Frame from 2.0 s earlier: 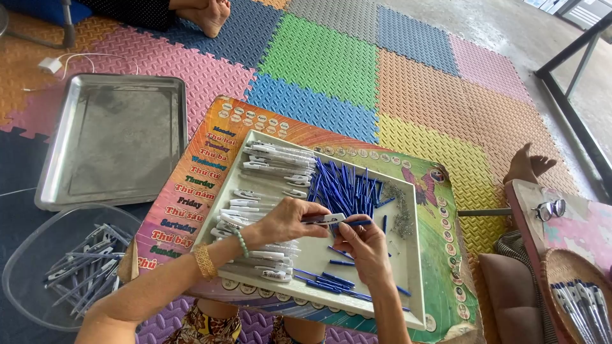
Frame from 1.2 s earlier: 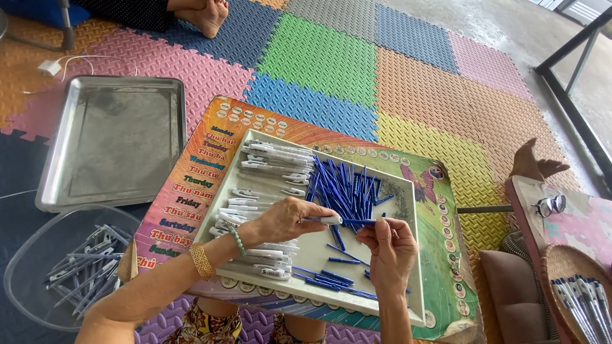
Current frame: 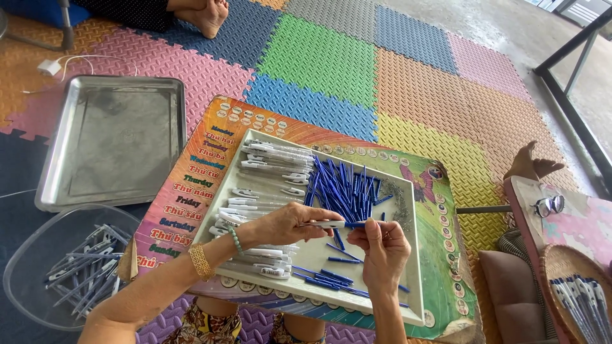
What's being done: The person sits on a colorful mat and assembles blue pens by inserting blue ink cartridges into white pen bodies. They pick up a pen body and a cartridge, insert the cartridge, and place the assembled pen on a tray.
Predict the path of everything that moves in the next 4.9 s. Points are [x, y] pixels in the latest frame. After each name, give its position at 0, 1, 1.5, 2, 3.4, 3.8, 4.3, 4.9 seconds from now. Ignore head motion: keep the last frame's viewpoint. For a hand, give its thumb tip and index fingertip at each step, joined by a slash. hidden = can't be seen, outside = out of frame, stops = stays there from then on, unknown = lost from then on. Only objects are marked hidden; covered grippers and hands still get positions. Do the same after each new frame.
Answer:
white pen body: [321, 225] [325, 221] [331, 219] [273, 188] hidden hidden hidden hidden
blue ink cartridge: hidden hidden hidden hidden [431, 255] [434, 264] [443, 265] [423, 262]
left hand: [325, 235]/[343, 219] [328, 234]/[340, 225] [335, 232]/[342, 223] [270, 199]/[279, 188] [365, 220]/[368, 217] [395, 250]/[394, 243] [402, 249]/[405, 247] [396, 246]/[399, 238]
right hand: [371, 223]/[368, 228] [367, 221]/[368, 217] [360, 224]/[356, 220] [351, 232]/[351, 223] [420, 257]/[413, 258] [422, 261]/[424, 261] [428, 260]/[430, 260] [404, 254]/[405, 253]

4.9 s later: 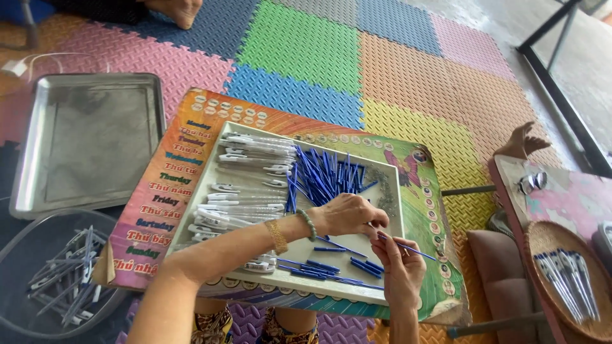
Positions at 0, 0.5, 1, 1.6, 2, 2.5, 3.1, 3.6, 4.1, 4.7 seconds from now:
blue ink cartridge: [407, 247] [371, 232] [356, 225] [356, 223] [364, 215] hidden hidden hidden hidden hidden
small metal spring: [380, 234] [342, 224] [326, 209] [325, 206] hidden hidden hidden hidden hidden hidden
white pen body: hidden hidden [268, 158] [283, 175] [301, 187] [305, 193] [303, 199] [307, 206] stops
short blue pen plunger: hidden hidden hidden hidden hidden hidden [358, 205] [350, 207] [347, 209] [339, 207]
left hand: [380, 233]/[382, 225] [259, 197]/[261, 192] [262, 146]/[262, 145] [275, 165]/[276, 164] [296, 178]/[303, 191] [315, 203]/[320, 186] [313, 207]/[320, 191] [314, 216]/[326, 201] stops
right hand: [388, 241]/[390, 239] [353, 230]/[355, 226] [334, 217]/[335, 211] [334, 213]/[336, 209] [339, 204]/[341, 202] [330, 214]/[336, 196] [354, 212]/[357, 199] [362, 212]/[359, 200] [352, 209]/[351, 196] [347, 207]/[347, 193]

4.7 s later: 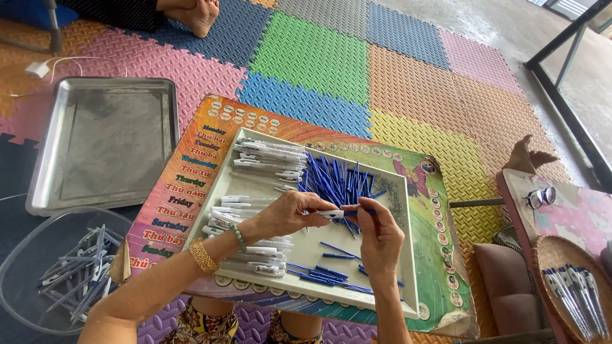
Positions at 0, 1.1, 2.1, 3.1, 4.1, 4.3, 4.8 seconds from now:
blue ink cartridge: hidden hidden hidden hidden hidden [425, 238] [447, 260]
left hand: [327, 224]/[338, 210] [324, 225]/[340, 211] [321, 227]/[341, 216] [330, 224]/[338, 212] [122, 235]/[97, 203] [199, 169]/[203, 150] [385, 216]/[380, 221]
right hand: [360, 213]/[360, 200] [369, 213]/[372, 200] [357, 215]/[366, 208] [352, 224]/[349, 205] [342, 231]/[339, 226] [406, 240]/[411, 234] [439, 256]/[428, 254]

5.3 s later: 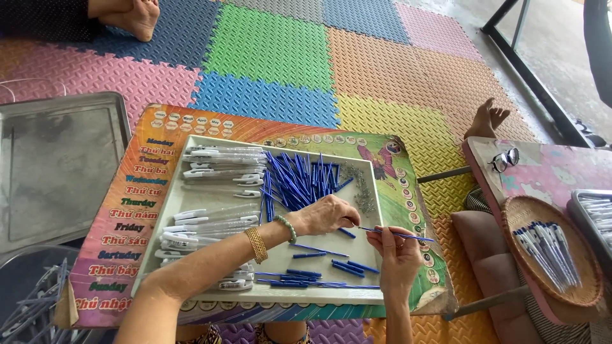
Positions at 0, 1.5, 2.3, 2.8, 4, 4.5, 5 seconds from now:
blue ink cartridge: [400, 235] [351, 212] hidden hidden hidden hidden hidden
small metal spring: [363, 227] [321, 210] hidden hidden hidden hidden hidden
white pen body: hidden [261, 198] [269, 205] [260, 203] [277, 216] [273, 217] [270, 222]
short blue pen plunger: hidden hidden hidden hidden [332, 206] [321, 212] [310, 214]
left hand: [354, 228]/[358, 225] [257, 201]/[261, 199] [276, 218]/[285, 204] [267, 212]/[276, 195] [287, 228]/[298, 208] [281, 230]/[294, 209] [277, 231]/[295, 212]
right hand: [386, 232]/[386, 230] [332, 211]/[332, 206] [306, 210]/[306, 195] [311, 221]/[311, 217] [337, 206]/[333, 198] [326, 208]/[327, 214] [310, 210]/[311, 216]

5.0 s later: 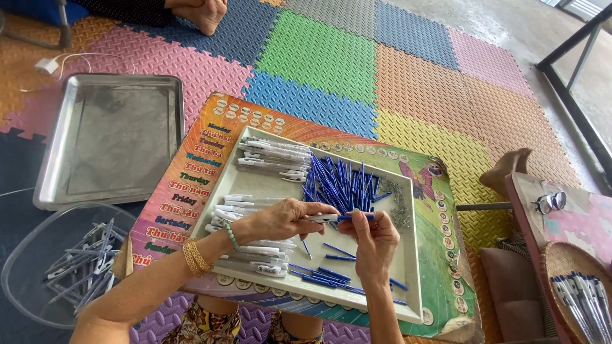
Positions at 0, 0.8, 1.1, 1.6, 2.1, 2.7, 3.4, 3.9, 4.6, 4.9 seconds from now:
white pen body: [315, 219] [319, 213] [320, 206] [318, 208] [317, 211] [317, 210] [311, 207] [315, 206] [110, 200] hidden
short blue pen plunger: [355, 218] [346, 213] [346, 204] [350, 208] [345, 210] [345, 210] [341, 207] [338, 204] [126, 188] hidden
blue ink cartridge: [306, 247] [306, 247] [306, 247] [306, 247] [306, 247] [306, 247] [306, 247] [306, 247] [298, 221] [346, 233]
left hand: [321, 228]/[338, 213] [325, 223]/[336, 215] [325, 218]/[329, 212] [323, 221]/[329, 214] [322, 224]/[329, 218] [322, 220]/[329, 213] [318, 217]/[323, 211] [321, 217]/[326, 210] [114, 213]/[110, 195] [114, 238]/[96, 215]
right hand: [356, 214]/[355, 220] [347, 211]/[348, 214] [349, 212]/[349, 202] [361, 208]/[360, 202] [350, 211]/[352, 205] [352, 212]/[353, 205] [352, 207]/[354, 203] [337, 215]/[339, 200] [310, 237]/[307, 222] [327, 243]/[325, 236]

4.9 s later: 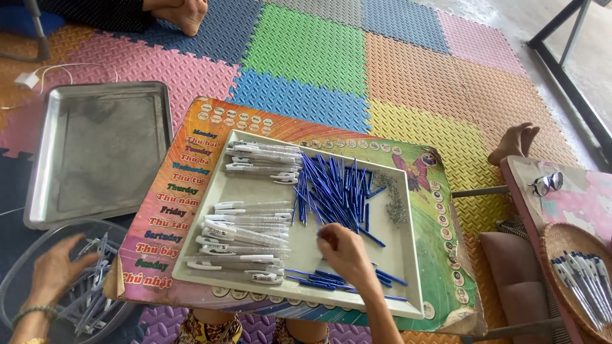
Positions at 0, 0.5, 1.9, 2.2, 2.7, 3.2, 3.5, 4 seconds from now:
blue ink cartridge: [339, 231] [431, 249] [441, 248] [432, 245] [400, 237] [357, 211] [355, 203] [351, 203]
small metal spring: hidden hidden [398, 230] [398, 233] [368, 232] [327, 212] [322, 202] hidden
white pen body: hidden hidden hidden hidden hidden [266, 192] [280, 192] [303, 201]
left hand: [105, 253]/[86, 231] [309, 188]/[314, 181] [389, 231]/[395, 228] [387, 234]/[396, 232] [273, 183]/[272, 177] [264, 197]/[269, 186] [285, 200]/[288, 192] [310, 211]/[313, 201]
right hand: [322, 243]/[319, 235] [428, 246]/[422, 243] [431, 241]/[430, 238] [420, 239]/[418, 235] [393, 234]/[389, 229] [344, 210]/[341, 206] [339, 200]/[336, 195] [332, 205]/[328, 197]

